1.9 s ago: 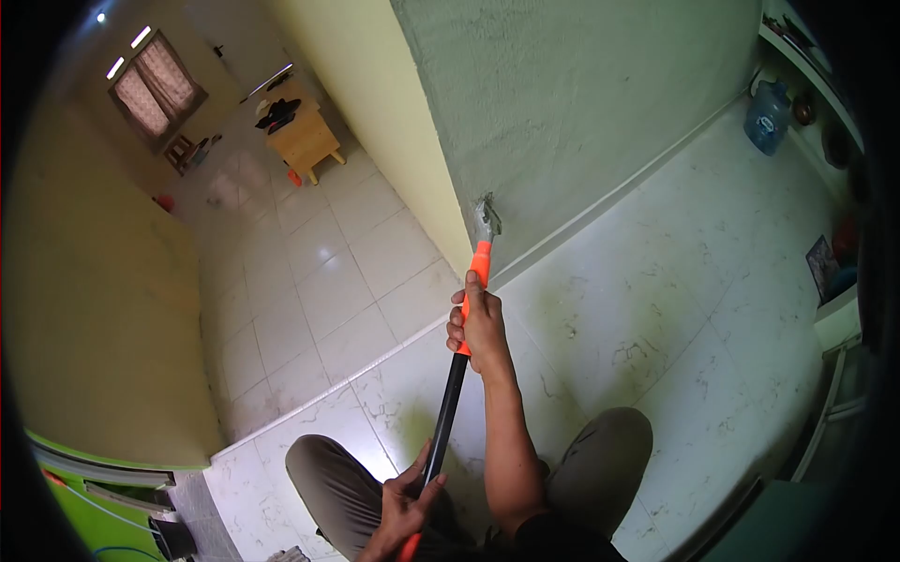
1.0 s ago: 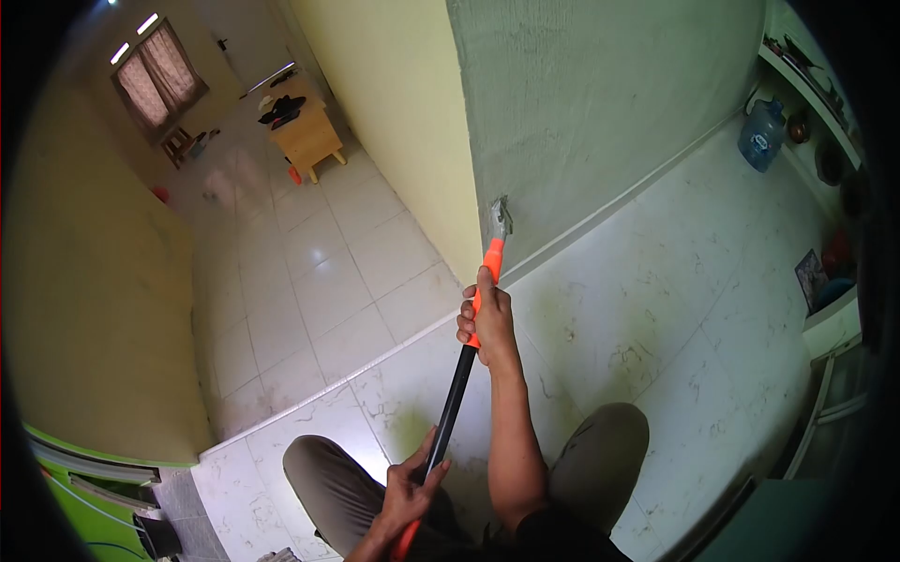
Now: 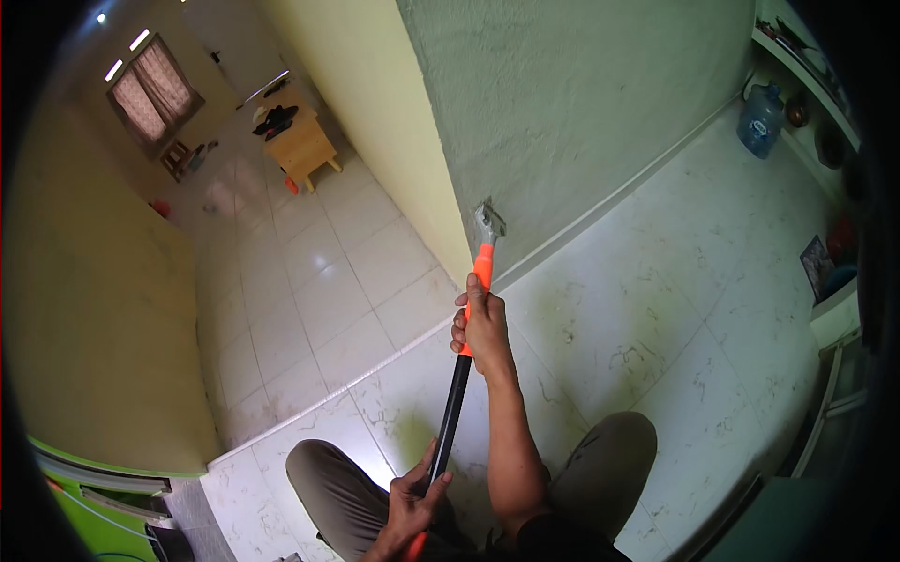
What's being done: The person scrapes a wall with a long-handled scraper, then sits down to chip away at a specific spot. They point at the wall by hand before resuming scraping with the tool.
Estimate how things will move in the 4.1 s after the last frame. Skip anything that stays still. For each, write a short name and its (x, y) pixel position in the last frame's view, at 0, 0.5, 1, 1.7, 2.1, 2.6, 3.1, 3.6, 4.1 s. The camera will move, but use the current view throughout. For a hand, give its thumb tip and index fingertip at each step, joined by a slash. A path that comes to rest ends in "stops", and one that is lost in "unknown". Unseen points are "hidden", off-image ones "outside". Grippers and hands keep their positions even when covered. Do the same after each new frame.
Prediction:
orange and black long-handled scraper: (461, 368) (463, 368) (457, 374) (459, 361) (450, 376) (460, 368) (461, 374) (497, 333) (454, 378)
left hand: (448, 476)/(433, 446) (450, 468)/(436, 441) (444, 480)/(427, 449) (435, 473)/(421, 436) (433, 479)/(417, 444) (444, 469)/(430, 437) (448, 476)/(431, 442) (476, 438)/(461, 404) (436, 477)/(421, 448)
right hand: (475, 274)/(463, 306) (475, 273)/(464, 307) (473, 272)/(460, 305) (486, 256)/(467, 283) (471, 274)/(455, 303) (477, 268)/(464, 301) (479, 271)/(466, 301) (519, 239)/(504, 267) (476, 285)/(458, 312)

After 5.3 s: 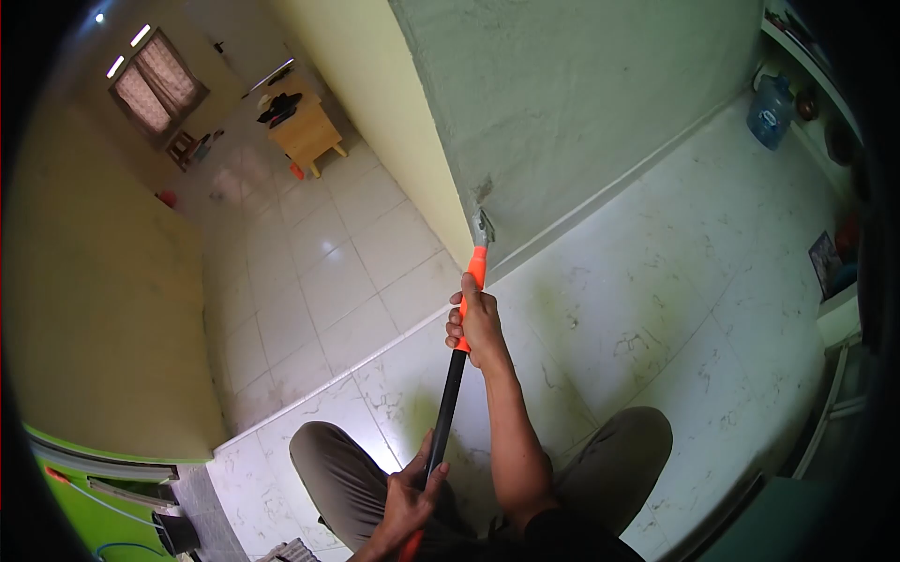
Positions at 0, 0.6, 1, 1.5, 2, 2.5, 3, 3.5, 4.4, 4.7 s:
orange and black long-handled scraper: (457, 365) (451, 365) (453, 369) (480, 330) (464, 350) (455, 349) (472, 322) (455, 352) (465, 359) (461, 362)
left hand: (443, 468)/(428, 438) (437, 461)/(424, 431) (444, 466)/(429, 434) (462, 428)/(447, 395) (453, 453)/(437, 426) (439, 450)/(425, 419) (448, 431)/(434, 397) (440, 452)/(427, 421) (449, 466)/(433, 434) (453, 469)/(435, 440)
right hand: (471, 271)/(458, 301) (469, 272)/(456, 302) (467, 274)/(456, 304) (501, 236)/(486, 266) (474, 251)/(463, 283) (470, 250)/(459, 282) (489, 224)/(479, 256) (467, 249)/(458, 284) (492, 255)/(466, 284) (482, 256)/(456, 288)

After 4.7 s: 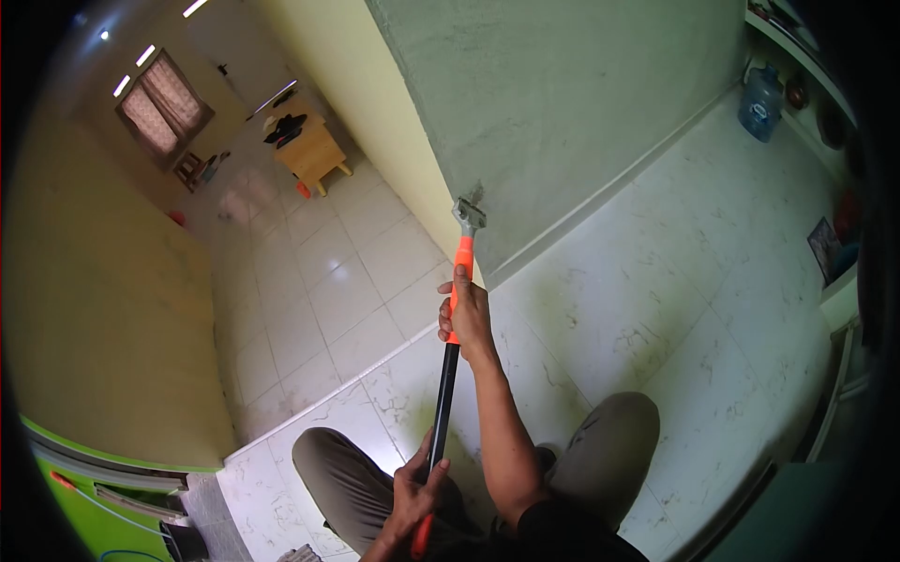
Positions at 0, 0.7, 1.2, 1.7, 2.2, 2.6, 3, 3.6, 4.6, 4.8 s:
orange and black long-handled scraper: (450, 361) (470, 310) (447, 353) (480, 320) (463, 349) (459, 352) (450, 355) (446, 359) (437, 367) (438, 368)
left hand: (445, 464)/(430, 437) (452, 419)/(439, 386) (436, 455)/(422, 425) (466, 425)/(451, 391) (452, 448)/(437, 418) (447, 452)/(432, 421) (440, 457)/(425, 426) (439, 462)/(422, 430) (428, 472)/(424, 452) (430, 473)/(421, 446)
right hand: (464, 263)/(444, 293) (494, 214)/(479, 245) (466, 260)/(450, 290) (499, 230)/(484, 260) (481, 261)/(464, 288) (477, 261)/(460, 288) (468, 261)/(451, 288) (466, 256)/(448, 284) (459, 259)/(438, 287) (459, 258)/(439, 287)

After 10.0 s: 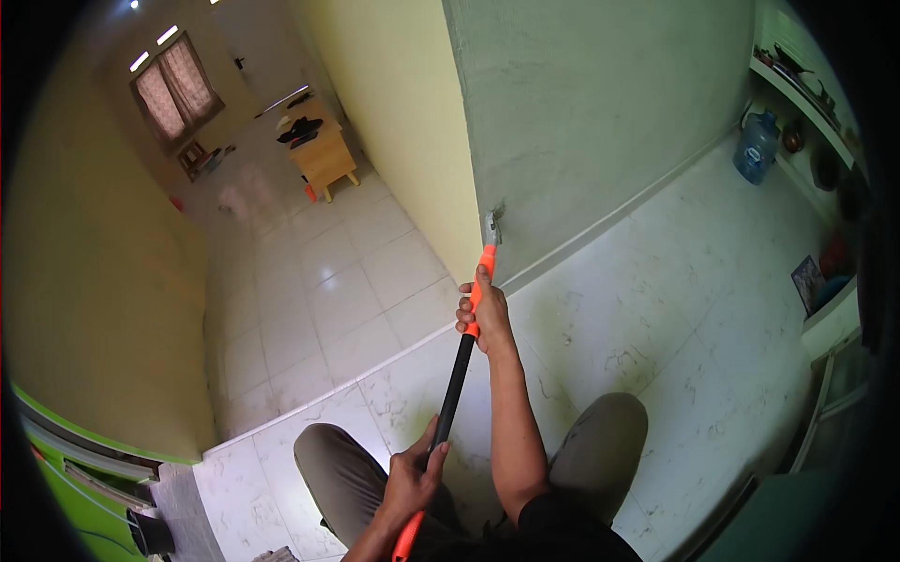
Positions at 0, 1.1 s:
orange and black long-handled scraper: (463, 353) (511, 377)
left hand: (445, 445)/(433, 420) (450, 431)/(458, 404)
right hand: (486, 263)/(467, 289) (566, 321)/(558, 326)

